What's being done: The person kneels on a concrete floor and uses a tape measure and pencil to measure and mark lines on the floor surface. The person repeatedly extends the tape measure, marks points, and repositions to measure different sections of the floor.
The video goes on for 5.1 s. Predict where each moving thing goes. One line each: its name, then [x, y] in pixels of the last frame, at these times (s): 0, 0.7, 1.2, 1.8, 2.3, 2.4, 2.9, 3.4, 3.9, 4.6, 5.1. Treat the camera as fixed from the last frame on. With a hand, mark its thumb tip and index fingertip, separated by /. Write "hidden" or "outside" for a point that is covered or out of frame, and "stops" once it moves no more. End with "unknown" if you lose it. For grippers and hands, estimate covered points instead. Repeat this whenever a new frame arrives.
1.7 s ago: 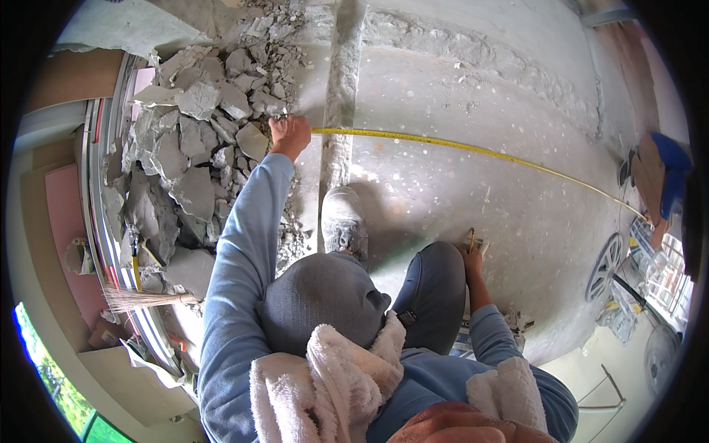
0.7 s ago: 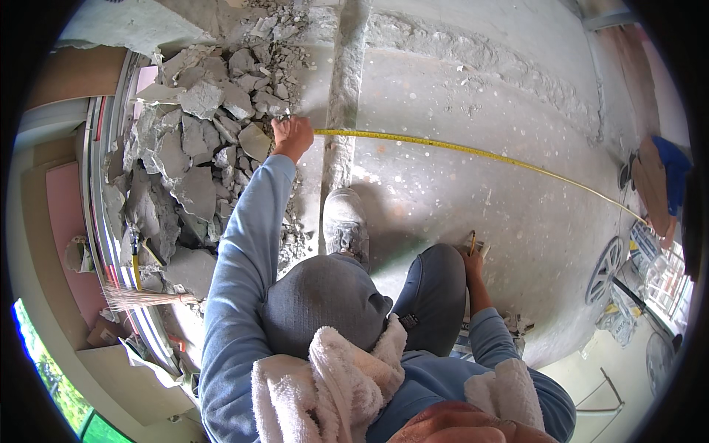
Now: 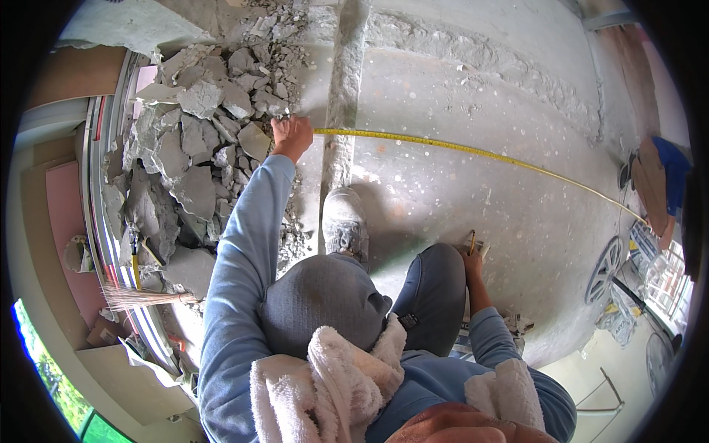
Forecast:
yellow tape measure: [443, 144] [443, 144] [439, 144] [439, 144] [442, 145] [446, 146] [448, 146] [439, 145] [442, 146] [447, 146] [474, 150]
yellow pencil: [473, 243] [473, 242] [483, 201] [381, 118] [369, 115] [365, 113] [378, 102] [459, 246] [452, 250] [451, 249] [432, 241]
right hand: [462, 251]/[468, 251] [461, 250]/[469, 250] [471, 197]/[462, 206] [366, 123]/[369, 120] [361, 126]/[364, 122] [360, 125]/[363, 121] [365, 111]/[372, 111] [442, 237]/[445, 237] [441, 242]/[441, 241] [440, 241]/[441, 240] [426, 238]/[427, 235]

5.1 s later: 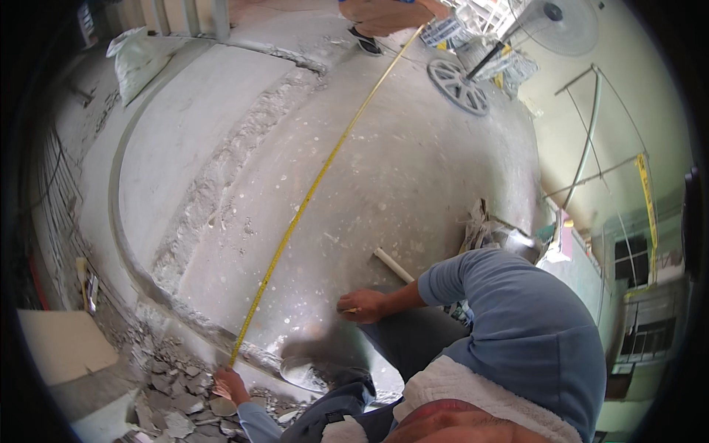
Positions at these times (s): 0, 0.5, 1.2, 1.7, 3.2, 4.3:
yellow tape measure: [295, 221] [288, 233] [316, 211] [327, 220] [281, 282] [283, 279]
yellow pencil: [350, 310] [348, 310] [333, 305] [329, 304] [365, 289] [362, 292]
left hand: [227, 367]/[226, 372] [226, 371]/[226, 376] [235, 371]/[233, 375] [230, 376]/[228, 378] [242, 369]/[242, 370] [242, 369]/[241, 369]
right hand: [344, 316]/[344, 311] [342, 317]/[343, 312] [325, 310]/[332, 309] [324, 308]/[331, 307] [354, 300]/[355, 300] [351, 301]/[353, 299]

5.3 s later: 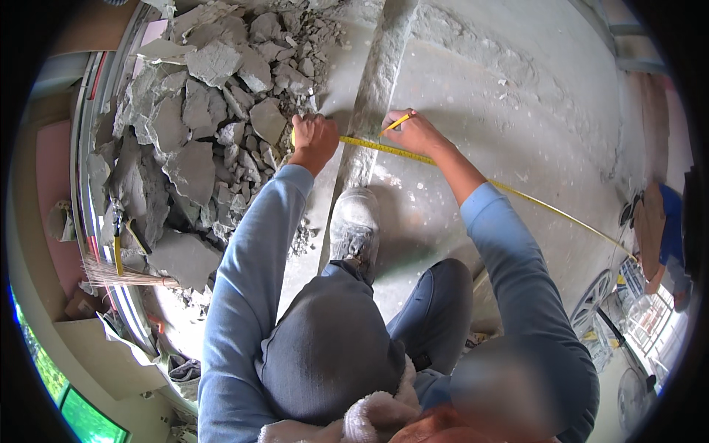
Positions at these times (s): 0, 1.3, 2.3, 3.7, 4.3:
yellow tape measure: [432, 162] [425, 160] [477, 178] [458, 189] [456, 212]
yellow pencil: [398, 122] [387, 124] [373, 118] [531, 233] [544, 230]
left hand: [328, 131]/[327, 134] [328, 134]/[326, 133] [324, 133]/[320, 133] [320, 161]/[311, 161] [305, 208]/[299, 200]
right hand: [387, 135]/[389, 130] [384, 138]/[385, 131] [378, 135]/[378, 129] [527, 216]/[516, 218] [547, 221]/[536, 222]

